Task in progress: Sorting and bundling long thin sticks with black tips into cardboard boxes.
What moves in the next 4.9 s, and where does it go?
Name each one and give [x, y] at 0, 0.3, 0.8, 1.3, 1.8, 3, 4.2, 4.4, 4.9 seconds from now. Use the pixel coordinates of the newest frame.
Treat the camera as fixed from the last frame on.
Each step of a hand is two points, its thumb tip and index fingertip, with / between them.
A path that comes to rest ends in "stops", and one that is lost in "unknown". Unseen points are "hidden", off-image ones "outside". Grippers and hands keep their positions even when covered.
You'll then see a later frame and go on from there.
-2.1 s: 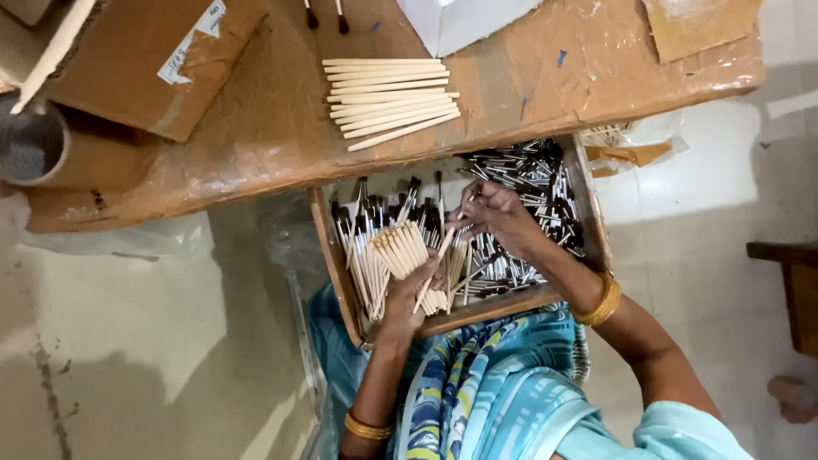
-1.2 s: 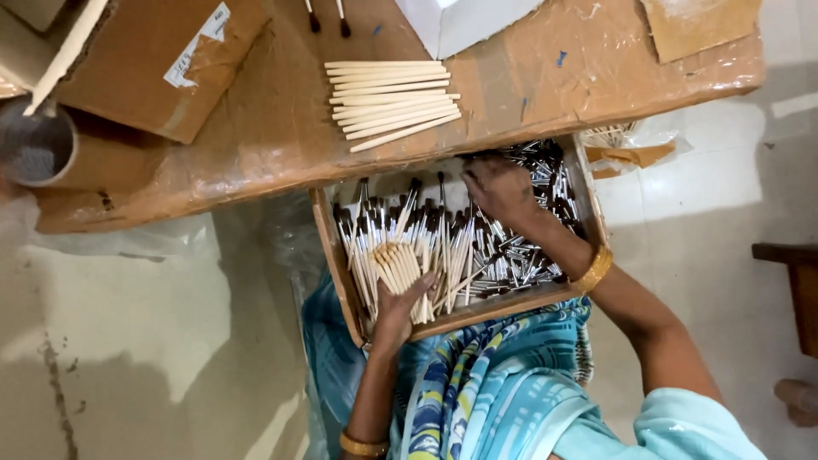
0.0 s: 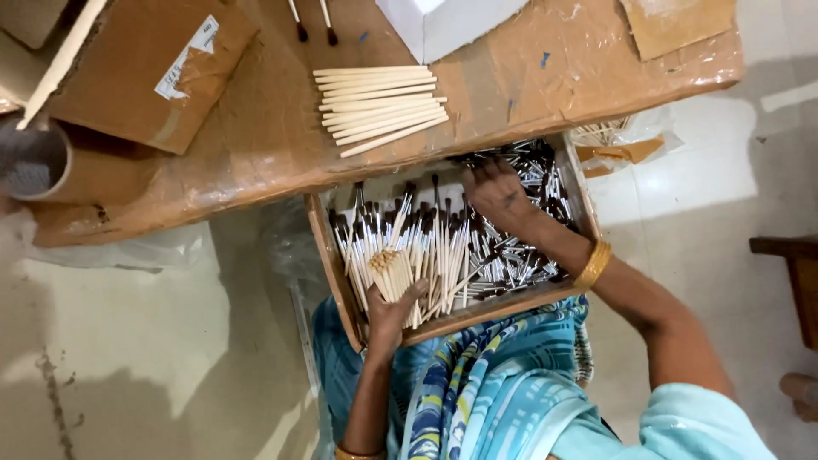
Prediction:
bundle of wooden handles: [390, 275] [402, 261] [422, 282] [396, 277] [410, 261] [405, 262] [405, 268] [408, 268] [433, 286]
left hand: [422, 284]/[413, 276] [428, 269]/[430, 260] [432, 287]/[422, 270] [423, 289]/[413, 272] [438, 268]/[443, 258] [435, 266]/[438, 258] [430, 273]/[434, 263] [435, 274]/[437, 266] [442, 287]/[436, 276]
right hand: [476, 180]/[477, 176] [468, 206]/[462, 208] [465, 202]/[477, 207] [489, 186]/[478, 175] [483, 208]/[477, 210] [474, 198]/[469, 200] [467, 214]/[461, 219] [469, 219]/[464, 224] [463, 230]/[460, 240]

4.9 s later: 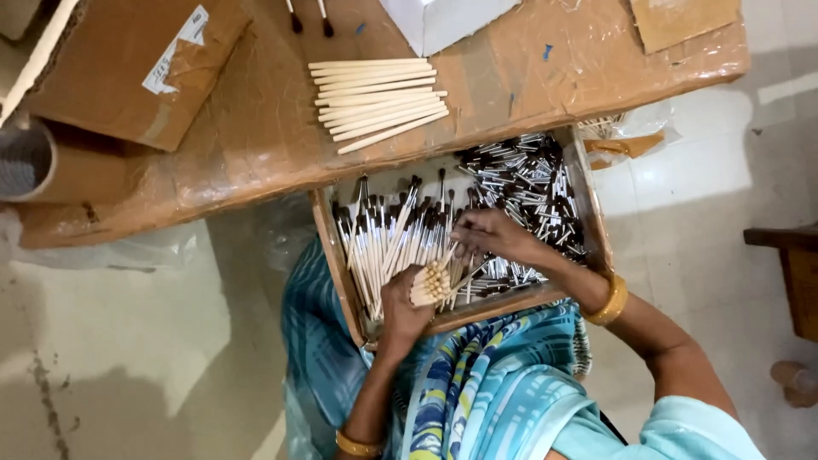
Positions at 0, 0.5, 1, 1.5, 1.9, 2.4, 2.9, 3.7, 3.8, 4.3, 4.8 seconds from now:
bundle of wooden handles: [429, 285] [386, 278] [403, 270] [409, 272] [438, 288] [384, 274] [407, 259] [386, 277] [388, 269] [404, 264] [405, 282]
black-tipped brush: hidden hidden hidden hidden hidden hidden hidden hidden [463, 179] [446, 247] hidden
left hand: [439, 285]/[433, 274] [413, 284]/[395, 267] [439, 273]/[434, 264] [441, 277]/[445, 265] [444, 285]/[435, 264] [413, 280]/[404, 268] [437, 269]/[441, 257] [414, 280]/[400, 268] [418, 273]/[376, 263] [442, 267]/[429, 251] [421, 282]/[412, 273]
right hand: [459, 228]/[457, 238] [463, 183]/[469, 170] [463, 222]/[460, 225] [462, 235]/[464, 232] [452, 223]/[453, 228] [468, 172]/[469, 164] [469, 214]/[462, 217] [469, 173]/[466, 165] [460, 178]/[461, 174] [459, 223]/[457, 225] [483, 193]/[478, 183]

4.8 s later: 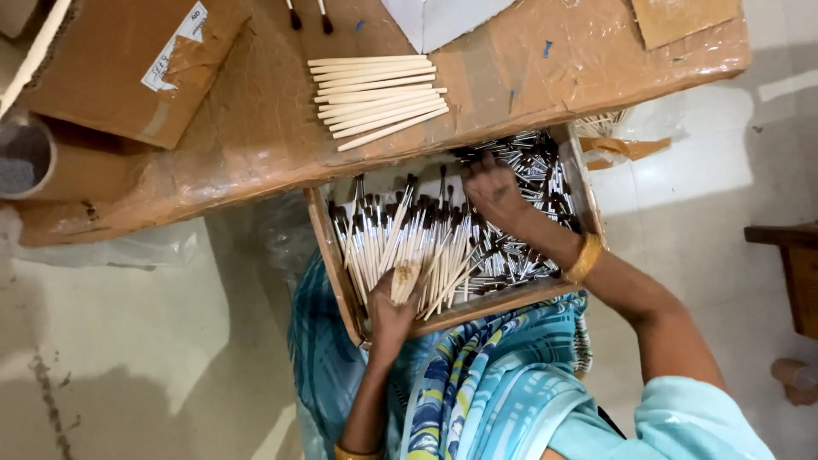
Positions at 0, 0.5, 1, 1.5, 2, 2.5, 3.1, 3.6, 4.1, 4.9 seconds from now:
bundle of wooden handles: [404, 281] [398, 267] [432, 275] [386, 281] [405, 263] [407, 266] [414, 263] [397, 267] [374, 292] [370, 296]
black-tipped brush: hidden [436, 254] [452, 243] hidden hidden hidden hidden hidden hidden hidden
left hand: [420, 281]/[411, 272] [429, 270]/[431, 262] [448, 275]/[440, 264] [410, 284]/[408, 277] [433, 268]/[439, 257] [436, 271]/[441, 269] [445, 262]/[438, 252] [430, 263]/[423, 250] [401, 289]/[393, 278] [395, 298]/[395, 290]
right hand: [483, 192]/[478, 183] [463, 209]/[459, 210] [458, 227]/[456, 228] [468, 168]/[464, 156] [463, 216]/[458, 219] [464, 224]/[461, 226] [456, 233]/[455, 223] [489, 221]/[480, 216] [499, 134]/[525, 51] [582, 169]/[570, 140]

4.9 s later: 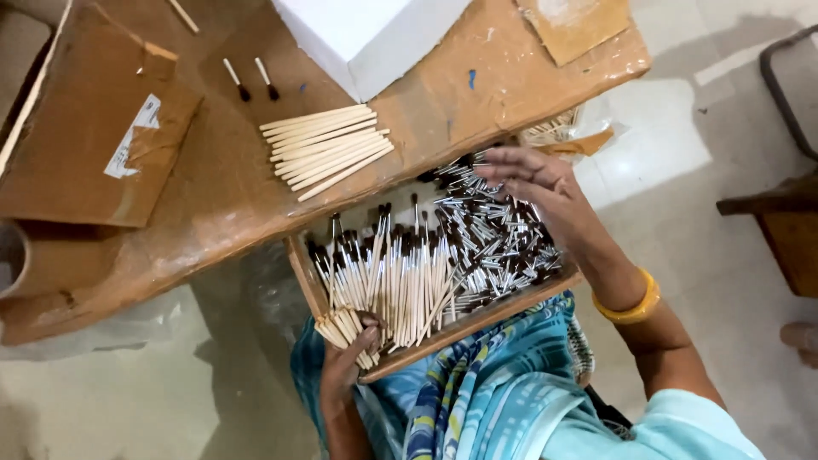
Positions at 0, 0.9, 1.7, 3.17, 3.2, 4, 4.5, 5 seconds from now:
bundle of wooden handles: [344, 333] [376, 293] [368, 292] [375, 287] [372, 288] [373, 311] [365, 293] [387, 292]
black-tipped brush: hidden hidden hidden hidden hidden hidden [398, 275] [414, 267]
left hand: [369, 330]/[369, 322] [391, 301]/[389, 299] [393, 294]/[401, 289] [400, 289]/[405, 276] [398, 288]/[405, 274] [393, 313]/[388, 304] [392, 292]/[399, 275] [411, 287]/[408, 285]
right hand: [509, 178]/[493, 153] [443, 201]/[428, 189] [418, 238]/[413, 245] [429, 221]/[424, 224] [427, 227]/[422, 230] [433, 185]/[439, 188] [410, 228]/[399, 213] [418, 243]/[418, 247]

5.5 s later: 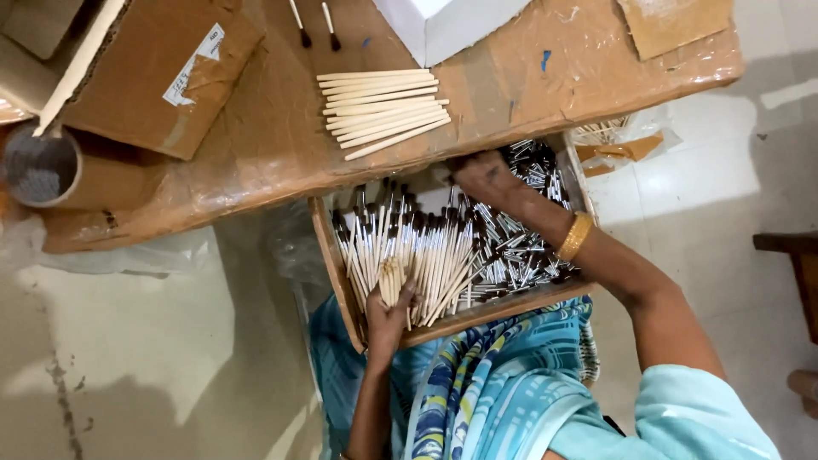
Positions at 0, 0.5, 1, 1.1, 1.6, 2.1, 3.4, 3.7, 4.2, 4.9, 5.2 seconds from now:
bundle of wooden handles: [390, 282] [406, 263] [404, 285] [396, 285] [417, 252] [420, 259] [418, 259] [421, 283] [406, 271] [386, 285] [389, 263]
left hand: [411, 285]/[413, 282] [434, 268]/[437, 255] [418, 289]/[412, 280] [413, 289]/[405, 273] [439, 261]/[443, 258] [450, 259]/[447, 257] [449, 261]/[449, 252] [428, 285]/[422, 268] [425, 274]/[430, 266] [403, 284]/[394, 268] [416, 264]/[421, 250]
right hand: [456, 178]/[458, 173] [462, 217]/[459, 219] [484, 184]/[463, 172] [480, 178]/[456, 165] [487, 184]/[486, 178] [472, 215]/[469, 219] [474, 213]/[474, 215] [449, 210]/[448, 214] [448, 227]/[445, 225] [467, 158]/[462, 144] [457, 185]/[447, 172]

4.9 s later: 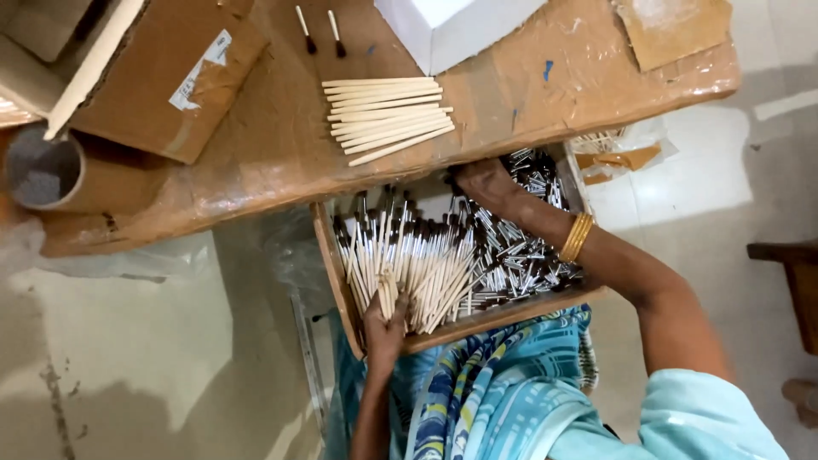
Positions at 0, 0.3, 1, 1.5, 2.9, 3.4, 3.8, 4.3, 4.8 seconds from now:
bundle of wooden handles: [387, 295] [391, 273] [419, 281] [408, 289] [426, 293] [405, 277] [413, 274] [425, 280] [395, 285]
black-tipped brush: hidden [461, 188] [451, 252] hidden hidden hidden hidden hidden hidden
black-tipped brush: hidden hidden hidden hidden hidden [474, 193] [453, 262] hidden hidden
left hand: [405, 294]/[395, 278] [417, 274]/[422, 260] [441, 274]/[441, 267] [414, 296]/[400, 275] [433, 293]/[430, 278] [431, 285]/[438, 282] [444, 278]/[448, 264] [425, 283]/[426, 265] [422, 286]/[423, 272]
right hand: [469, 170]/[464, 156] [458, 196]/[449, 184] [460, 229]/[457, 225] [483, 207]/[467, 194] [464, 226]/[460, 227] [466, 200]/[463, 204] [468, 238]/[464, 235] [453, 248]/[450, 253] [456, 198]/[453, 197]

